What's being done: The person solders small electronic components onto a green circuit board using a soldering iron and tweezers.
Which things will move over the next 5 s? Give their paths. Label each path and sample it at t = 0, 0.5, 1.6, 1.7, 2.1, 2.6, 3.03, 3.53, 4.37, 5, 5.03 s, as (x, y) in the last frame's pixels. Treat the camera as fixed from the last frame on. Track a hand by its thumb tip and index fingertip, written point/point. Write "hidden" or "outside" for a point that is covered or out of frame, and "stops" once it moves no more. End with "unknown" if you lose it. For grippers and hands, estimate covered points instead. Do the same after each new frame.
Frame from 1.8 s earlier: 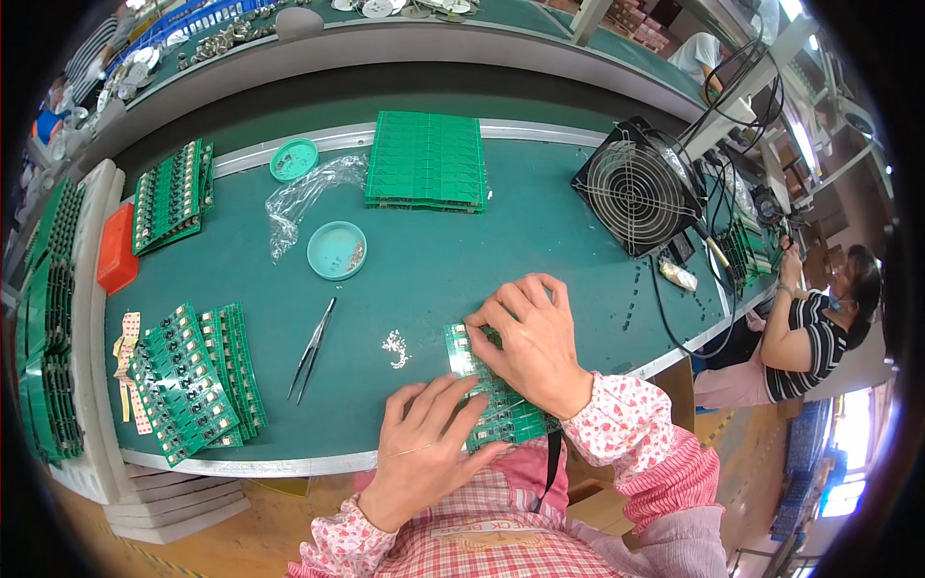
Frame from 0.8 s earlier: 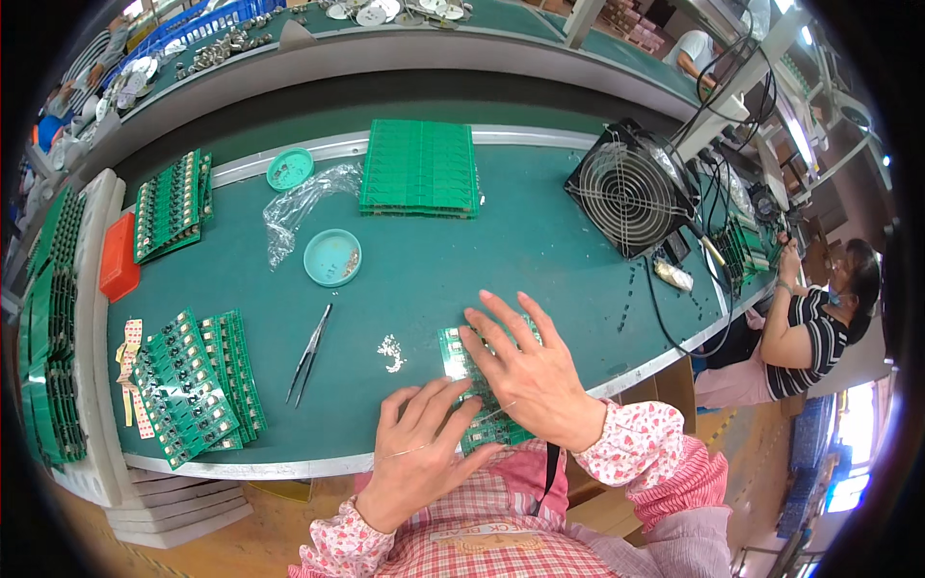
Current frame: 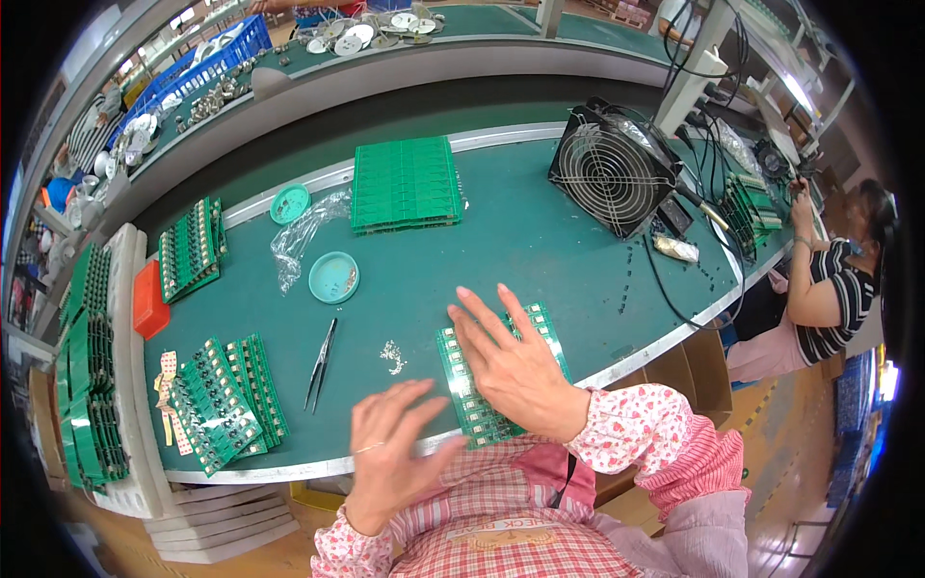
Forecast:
metal tweezers: (321, 363) (318, 351) (419, 407) (431, 409) (421, 446) (359, 398) (367, 380) (364, 386) (400, 356) (412, 363) (411, 363)
soldering iron: (697, 201) (697, 201) (527, 356) (486, 364) (459, 385) (514, 320) (515, 304) (514, 302) (518, 306) (550, 299) (550, 300)
thin solder wire: (376, 444) (287, 377) (368, 426) (375, 429) (395, 447) (339, 401) (344, 386) (344, 390) (378, 371) (387, 370) (387, 369)
left hand: (462, 443)/(447, 407) (312, 377)/(298, 351) (406, 410)/(414, 392) (411, 415)/(423, 393) (401, 447)/(416, 428) (382, 403)/(375, 395) (386, 381)/(381, 373) (384, 384)/(385, 372) (430, 361)/(424, 351) stops
right hand: (482, 366)/(473, 333) (699, 252)/(686, 245) (501, 409)/(496, 382) (475, 415)/(470, 398) (468, 428)/(461, 414) (505, 378)/(506, 331) (505, 370)/(505, 323) (504, 373)/(504, 326) (513, 373)/(505, 329) (536, 353)/(539, 321) (537, 353)/(539, 323)

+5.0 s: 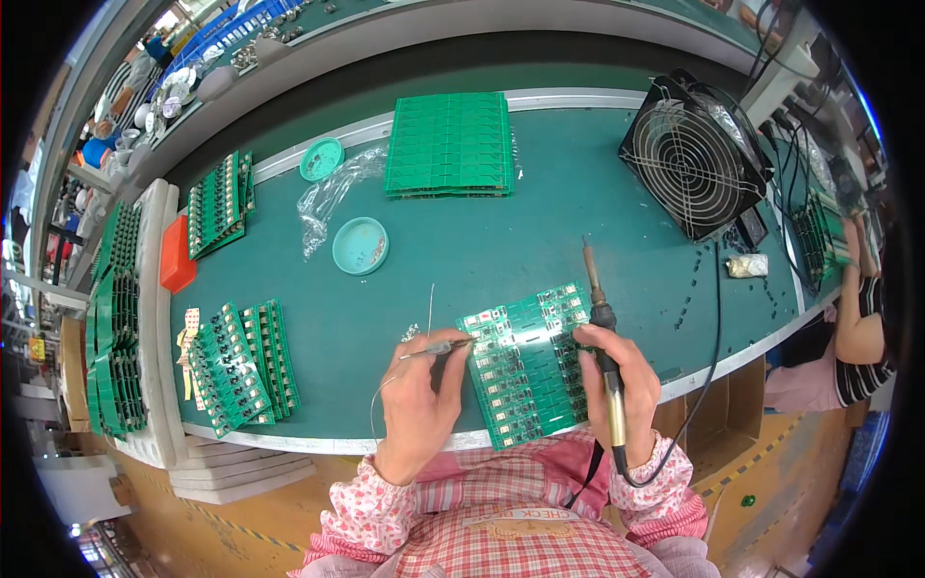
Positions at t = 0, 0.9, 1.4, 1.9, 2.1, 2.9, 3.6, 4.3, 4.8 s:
metal tweezers: (438, 348) (444, 349) (444, 350) (447, 350) (447, 350) (448, 349) (444, 345) (402, 419) (369, 339)
soldering iron: (603, 318) (535, 333) (544, 340) (553, 365) (548, 365) (527, 382) (585, 352) (538, 351) (792, 452)
thin solder wire: (410, 353) (417, 361) (417, 363) (420, 361) (419, 362) (420, 362) (416, 359) (386, 414) (368, 343)
left hand: (461, 355)/(457, 344) (460, 353)/(459, 344) (465, 357)/(461, 340) (463, 354)/(459, 345) (465, 355)/(462, 340) (465, 354)/(461, 344) (463, 353)/(457, 342) (424, 421)/(429, 409) (397, 348)/(389, 338)
right hand: (578, 360)/(586, 330) (537, 364)/(552, 334) (549, 368)/(561, 342) (556, 368)/(561, 358) (549, 370)/(553, 358) (526, 399)/(535, 382) (566, 388)/(565, 368) (522, 423)/(522, 403) (707, 446)/(712, 348)

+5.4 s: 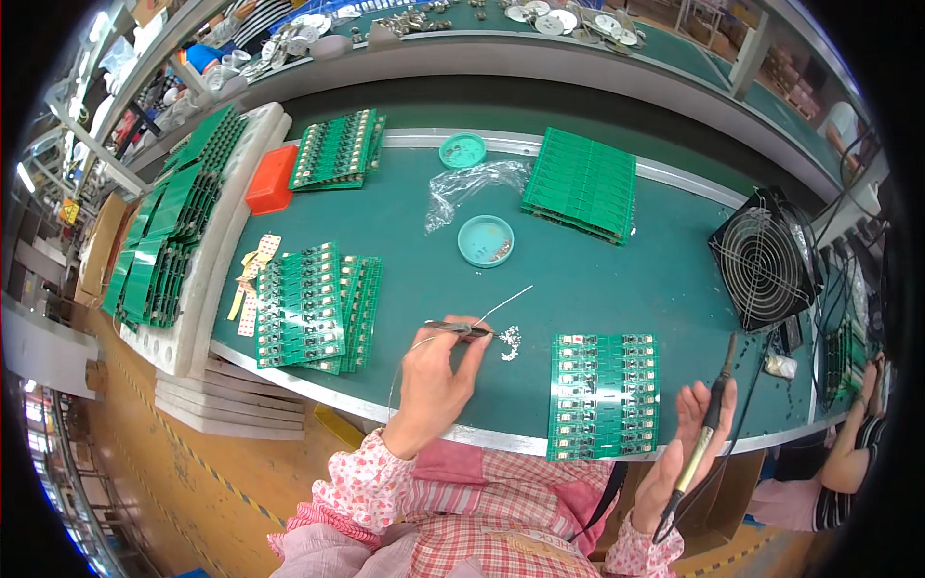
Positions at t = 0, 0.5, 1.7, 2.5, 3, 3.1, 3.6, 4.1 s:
green circuit board panel: (604, 396) (604, 396) (616, 391) (622, 379) stops
metal tweezers: (458, 328) (458, 334) (519, 367) (520, 368) stops
soldering iron: (714, 405) (700, 397) (678, 385) (651, 397) (625, 415) (619, 415) (609, 416) (607, 420)
thin solder wire: (455, 331) (455, 337) (510, 367) stops
left hand: (480, 342)/(479, 334) (478, 344)/(481, 336) (537, 375)/(540, 365) (537, 376)/(542, 368) (539, 377)/(543, 368) stops
right hand: (679, 443)/(730, 384) (661, 421)/(712, 376) (650, 412)/(670, 387) (652, 417)/(662, 404) (626, 425)/(633, 417) (620, 426)/(627, 417) (602, 436)/(613, 425) (605, 438)/(613, 426)

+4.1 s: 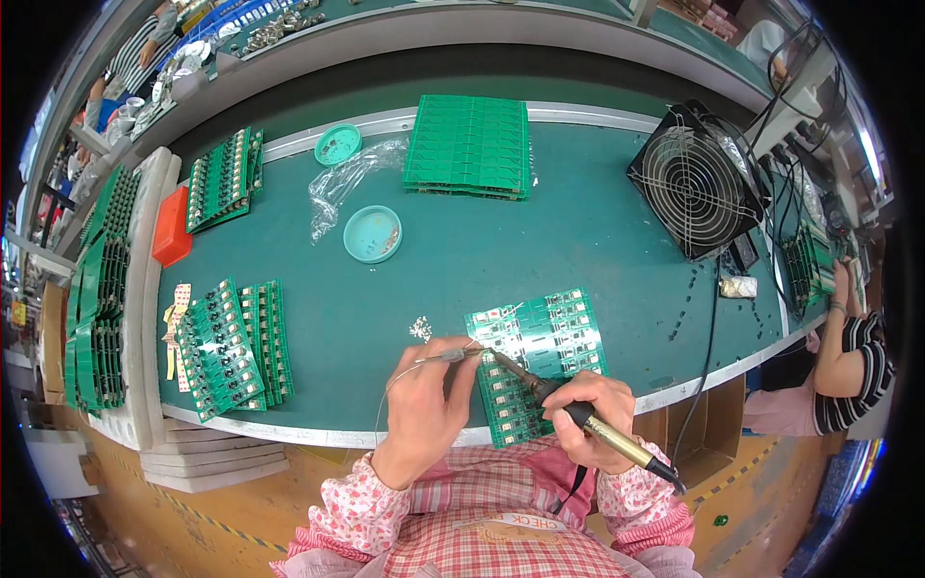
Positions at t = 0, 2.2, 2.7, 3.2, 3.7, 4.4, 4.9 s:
green circuit board panel: (538, 367) (538, 367) (538, 367) (538, 367) (528, 352) (534, 349) (525, 347)
metal tweezers: (449, 355) (366, 351) (366, 354) (371, 355) (378, 352) (425, 356) (430, 358)
soldering iron: (548, 393) (565, 330) (564, 330) (570, 329) (575, 328) (575, 331) (593, 336)
thin solder wire: (432, 361) (374, 343) (375, 344) (379, 344) (391, 338) (422, 354) (423, 356)
left hand: (472, 361)/(470, 350) (393, 353)/(386, 344) (393, 353)/(389, 346) (395, 354)/(391, 346) (403, 353)/(400, 344) (452, 362)/(451, 350) (450, 360)/(452, 351)
right hand: (550, 413)/(557, 398) (521, 401)/(555, 335) (521, 401)/(554, 338) unknown

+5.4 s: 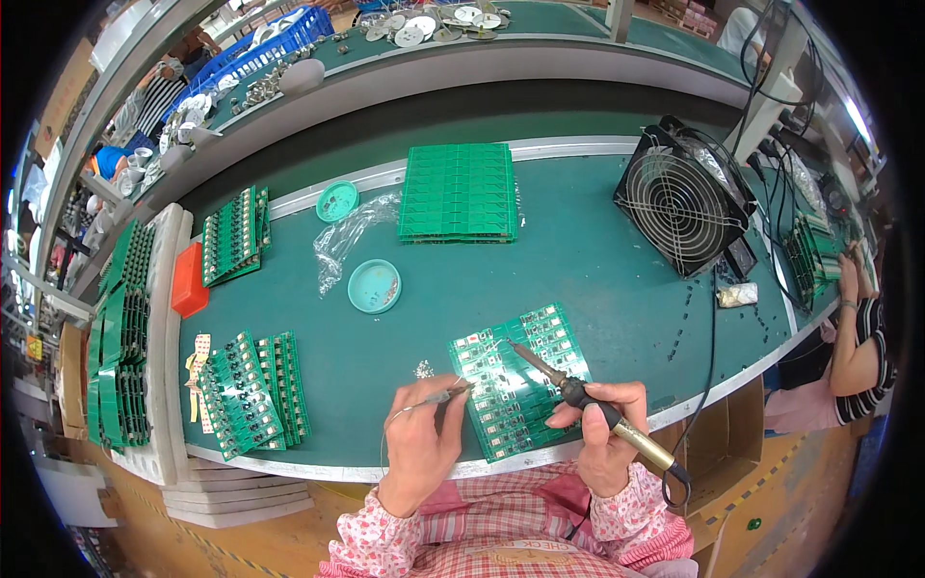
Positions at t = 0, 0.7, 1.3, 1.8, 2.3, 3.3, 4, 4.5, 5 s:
metal tweezers: (438, 397) (438, 397) (440, 395) (442, 396) (445, 395) (369, 385) (380, 386) stops
soldering iron: (575, 392) (569, 392) (549, 414) (538, 413) (544, 421) (552, 365) (560, 368) stops
thin solder wire: (429, 397) (429, 397) (428, 398) (429, 399) (431, 400) (374, 375) (386, 377) stops
left hand: (461, 400)/(460, 386) (461, 399)/(460, 385) (458, 395)/(459, 386) (460, 396)/(461, 385) (464, 399)/(461, 387) (396, 387)/(388, 379) (403, 386)/(399, 378) stops
right hand: (582, 414)/(590, 392) (577, 413)/(584, 392) (552, 417)/(556, 404) (542, 422)/(545, 408) (544, 438)/(547, 425) (519, 425)/(536, 372) (528, 423)/(546, 374) stops

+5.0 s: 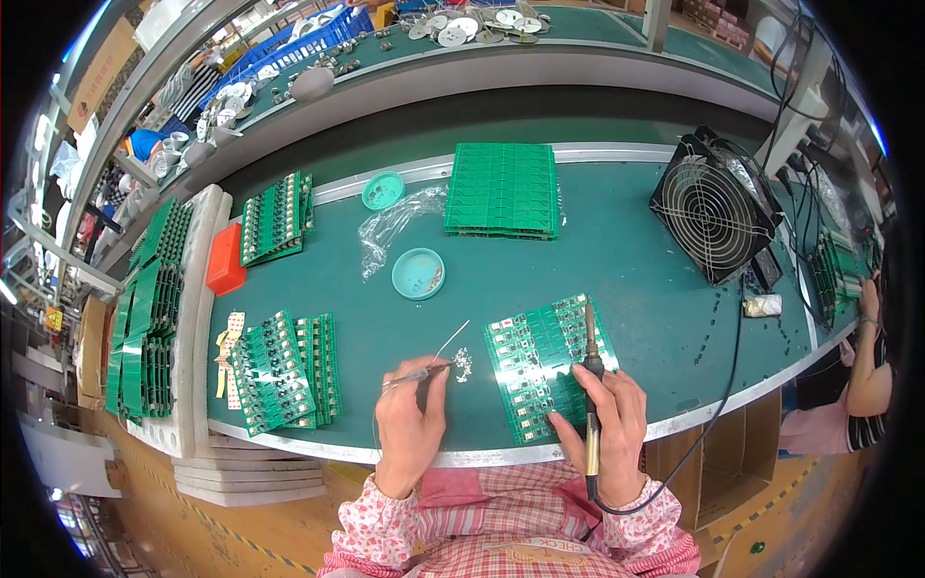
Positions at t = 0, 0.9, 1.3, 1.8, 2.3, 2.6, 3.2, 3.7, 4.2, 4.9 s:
metal tweezers: (418, 374) (473, 392) (474, 392) (476, 392) (477, 393) (479, 392) (481, 391) (481, 391) (475, 392) (467, 394)
soldering iron: (593, 367) (602, 386) (601, 396) (604, 393) (601, 393) (595, 400) (566, 410) (563, 413) (560, 414) (590, 406)
thin solder wire: (425, 367) (463, 395) (464, 395) (465, 395) (466, 397) (466, 396) (465, 395) (464, 396) stops
left hand: (439, 374)/(438, 367) (492, 392)/(494, 382) stops
right hand: (557, 418)/(579, 369) (585, 414)/(607, 393) (595, 418)/(607, 401) (617, 417)/(620, 398) (613, 418)/(617, 397) (607, 410)/(609, 399) (567, 422)/(575, 409) (564, 425)/(572, 413) (561, 427)/(569, 415) (601, 415)/(600, 406)

